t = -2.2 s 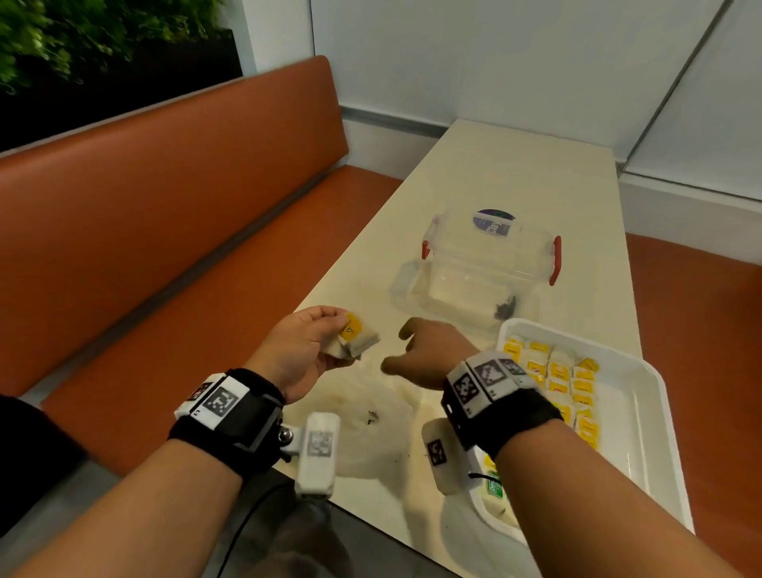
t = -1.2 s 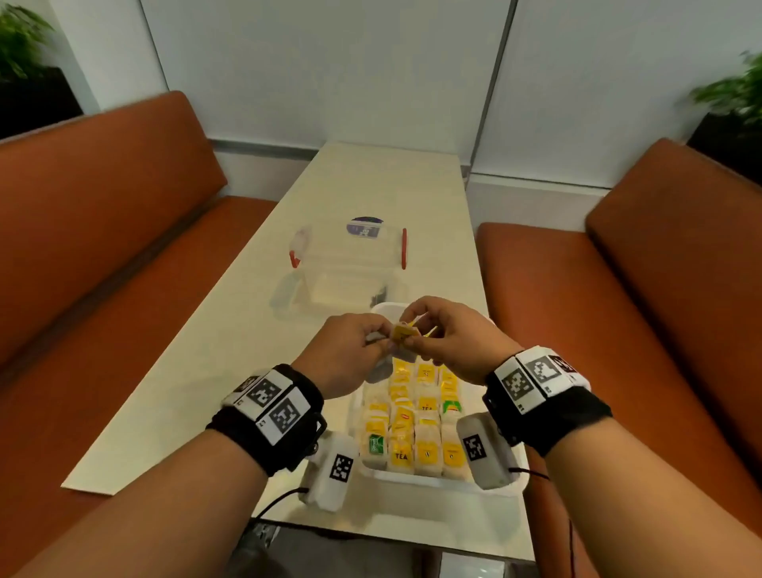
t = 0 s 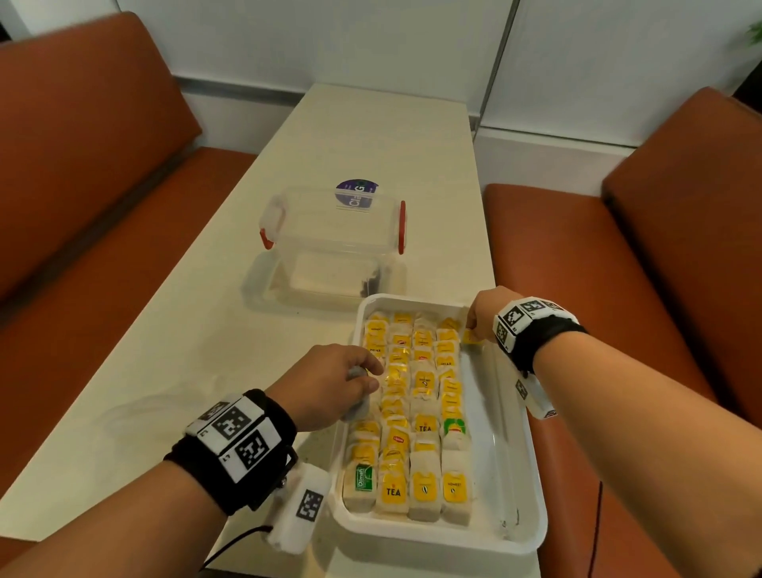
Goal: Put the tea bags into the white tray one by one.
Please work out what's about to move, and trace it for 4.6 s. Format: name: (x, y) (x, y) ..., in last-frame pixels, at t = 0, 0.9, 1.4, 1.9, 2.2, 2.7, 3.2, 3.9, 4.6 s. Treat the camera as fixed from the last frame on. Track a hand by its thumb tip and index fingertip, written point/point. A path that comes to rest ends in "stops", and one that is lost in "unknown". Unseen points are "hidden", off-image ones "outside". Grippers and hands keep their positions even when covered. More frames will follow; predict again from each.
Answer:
tea bag with yellow tag: (358, 379) (353, 371) (378, 345) (403, 358) (410, 356) (411, 351) (479, 347) (479, 357) (476, 347)
left hand: (376, 375)/(383, 369) (360, 343)/(368, 340) (368, 347)/(373, 323) (388, 341)/(378, 338) (410, 353)/(409, 331) (405, 345)/(420, 346) (362, 366)/(340, 351) (369, 364)/(346, 353) (376, 364)/(353, 353)
right hand: (476, 331)/(471, 329) (393, 337)/(390, 335) (386, 359)/(387, 354) (407, 343)/(413, 350) (411, 326)/(400, 345) (413, 330)/(412, 323) (481, 335)/(476, 328) (485, 351)/(483, 342) (495, 316)/(488, 322)

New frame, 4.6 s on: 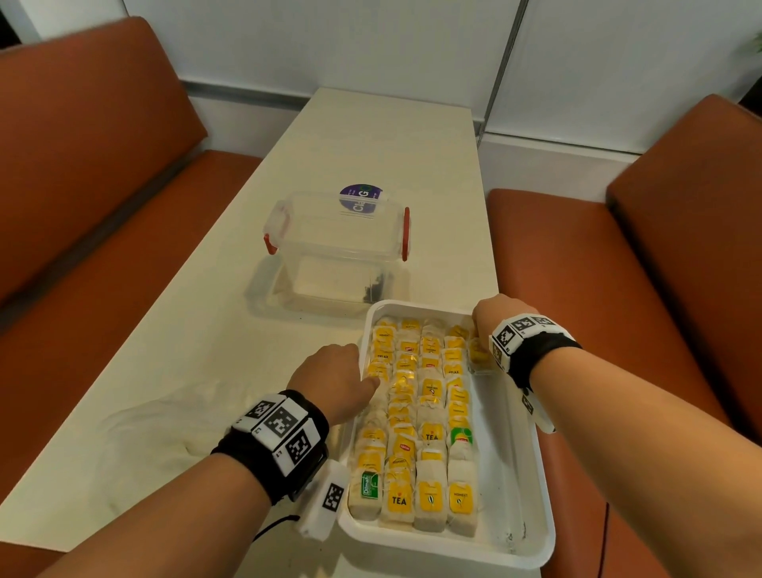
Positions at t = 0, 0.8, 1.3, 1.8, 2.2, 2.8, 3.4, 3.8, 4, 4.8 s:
tea bag with yellow tag: hidden hidden hidden hidden hidden hidden (261, 414) (229, 419) (215, 406) (209, 414)
clear plastic bag: (164, 441) (164, 441) (164, 441) (164, 441) (180, 436) (197, 426) (250, 441) (235, 454) (230, 461) (223, 471)
left hand: (379, 372)/(356, 360) (375, 375)/(357, 372) (363, 324)/(349, 307) (135, 415)/(139, 422) (203, 473)/(236, 442) (258, 418)/(256, 409) (259, 405)/(259, 396) (231, 408)/(233, 418) (226, 396)/(231, 411) (203, 418)/(248, 401)
right hand: (499, 325)/(492, 330) (480, 369)/(476, 350) (432, 332)/(436, 333) (224, 417)/(260, 403) (249, 404)/(251, 394) (281, 397)/(277, 393) (298, 375)/(303, 374) (278, 375)/(291, 383) (278, 383)/(290, 383) (227, 388)/(243, 382)

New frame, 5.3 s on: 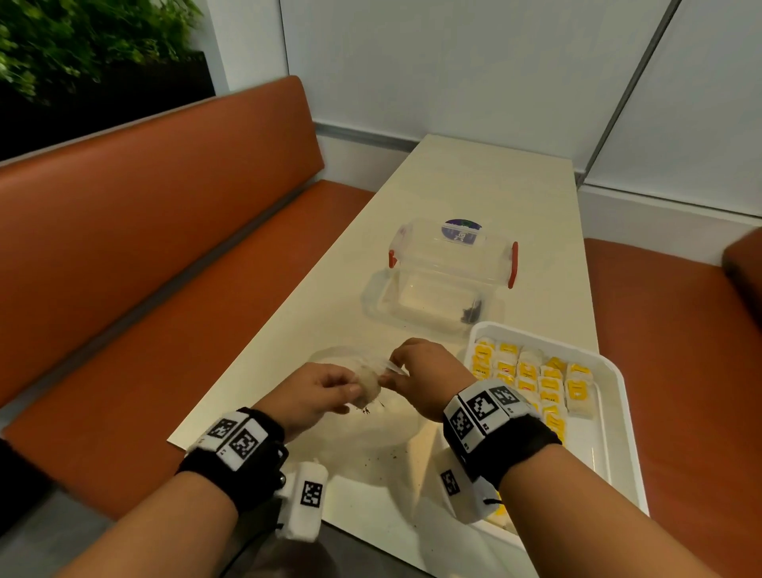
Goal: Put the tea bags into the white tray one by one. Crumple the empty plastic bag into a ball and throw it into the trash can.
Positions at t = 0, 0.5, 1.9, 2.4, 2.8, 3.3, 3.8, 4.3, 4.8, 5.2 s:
tea bag with yellow tag: (367, 384) (394, 349) (579, 384) (584, 405) stops
clear plastic bag: (363, 417) (376, 406) (376, 406) (376, 406) (376, 406) (379, 390) (378, 371) (371, 391) (368, 377) (369, 378)
left hand: (359, 389)/(366, 396) (373, 378)/(386, 375) (384, 387)/(394, 388) (391, 379)/(397, 373) (331, 389)/(333, 385) (346, 373)/(350, 322) (349, 368)/(360, 317) (365, 355)/(373, 356) (347, 380)/(346, 375) (355, 383)/(349, 378)
right hand: (375, 374)/(388, 371) (395, 333)/(392, 333) (597, 384)/(598, 386) (402, 395)/(401, 382) (436, 382)/(403, 365) (425, 397)/(397, 332) (410, 401)/(390, 323) (399, 417)/(381, 338) (397, 412)/(382, 333) (398, 411)/(384, 331)

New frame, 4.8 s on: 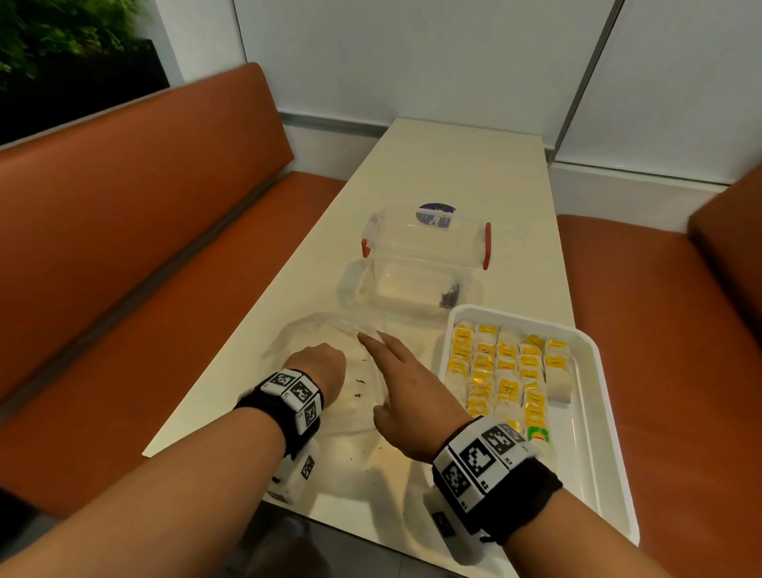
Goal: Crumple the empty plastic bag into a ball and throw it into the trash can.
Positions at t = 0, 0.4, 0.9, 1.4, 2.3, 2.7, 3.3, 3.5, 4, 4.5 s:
tea bag with yellow tag: hidden hidden (347, 363) (355, 379) (453, 352) (565, 371) (553, 365) (555, 372) (562, 392) (562, 392)
clear plastic bag: (345, 372) (347, 373) (352, 385) (359, 375) (359, 375) (359, 375) (359, 375) (359, 375) (367, 392) (347, 359)
left hand: (327, 376)/(326, 370) (335, 378)/(329, 373) (346, 339)/(355, 354) (356, 356)/(367, 331) (406, 403)/(391, 383) (403, 403)/(387, 385) (396, 399)/(384, 382) (397, 395)/(385, 380) (347, 361)/(334, 370) (369, 378)/(351, 352)
right hand: (376, 405)/(356, 326) (377, 403)/(357, 324) (369, 375)/(370, 323) (366, 366)/(371, 335) (458, 340)/(447, 335) (572, 367)/(562, 365) (571, 388)/(564, 376) (545, 346)/(552, 344) (417, 367)/(424, 374) (362, 327)/(343, 357)

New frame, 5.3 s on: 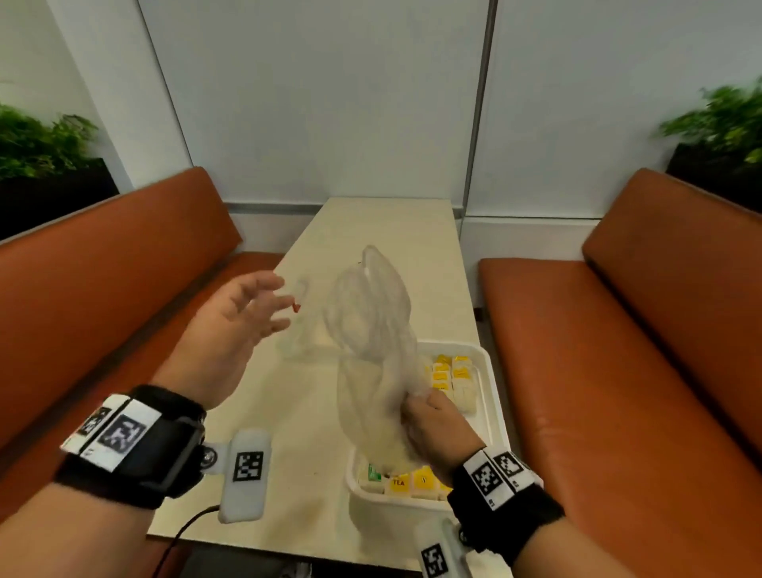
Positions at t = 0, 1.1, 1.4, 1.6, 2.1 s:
clear plastic bag: (375, 355) (454, 408) (457, 404) (456, 417) (481, 441)
left hand: (285, 302)/(287, 285) (459, 415)/(446, 414) (463, 428)/(461, 393) (454, 464)/(471, 398) (458, 461)/(471, 433)
right hand: (395, 405)/(383, 420) (448, 398)/(425, 354) (438, 394)/(425, 364) (441, 412)/(426, 387) (451, 419)/(457, 397)

